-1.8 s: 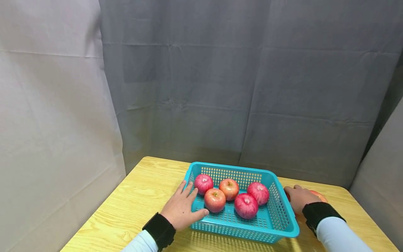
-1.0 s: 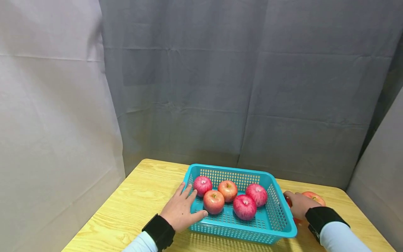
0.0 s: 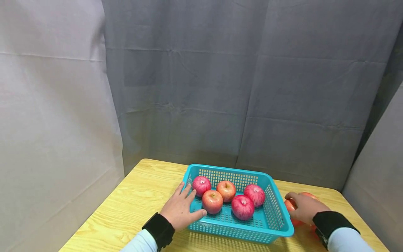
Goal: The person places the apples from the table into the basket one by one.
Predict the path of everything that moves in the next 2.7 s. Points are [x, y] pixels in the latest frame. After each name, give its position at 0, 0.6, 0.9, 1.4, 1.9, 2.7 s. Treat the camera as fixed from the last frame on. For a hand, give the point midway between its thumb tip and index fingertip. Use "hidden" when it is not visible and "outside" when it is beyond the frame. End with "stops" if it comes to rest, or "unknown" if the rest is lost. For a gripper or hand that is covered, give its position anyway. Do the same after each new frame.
red-orange apple: [292, 209] [297, 203] [296, 202] [290, 194] [278, 194] [255, 195]
right hand: [289, 205] [296, 198] [295, 197] [288, 193] [277, 192] [255, 193]

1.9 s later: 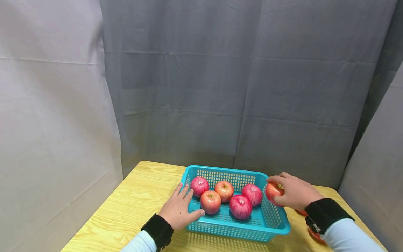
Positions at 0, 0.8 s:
red-orange apple: [275, 193] [252, 194]
right hand: [274, 190] [252, 192]

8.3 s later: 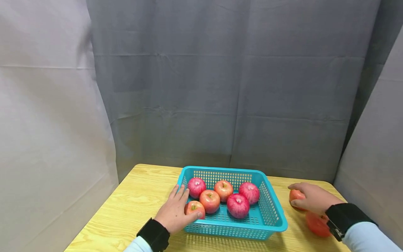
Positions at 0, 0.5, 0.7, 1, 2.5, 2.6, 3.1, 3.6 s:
red-orange apple: [319, 223] [319, 223] [319, 223] [319, 223] [308, 210] [305, 207] [282, 195] [256, 194]
right hand: [292, 194] [304, 205] [307, 207] [311, 213] [303, 204] [301, 201] [280, 193] [256, 192]

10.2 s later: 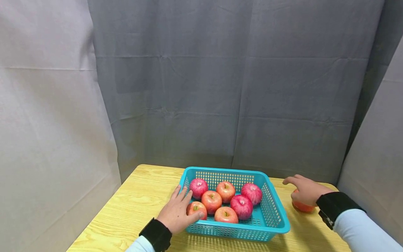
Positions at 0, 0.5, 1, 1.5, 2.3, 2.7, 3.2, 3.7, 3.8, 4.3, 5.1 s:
red-orange apple: [303, 202] [303, 202] [303, 202] [301, 200] [301, 200] [302, 201] [303, 203] [299, 196] [297, 195] [277, 199] hidden
right hand: [291, 188] [298, 190] [299, 192] [298, 194] [300, 195] [301, 196] [302, 197] [298, 192] [296, 192] [276, 198] unknown

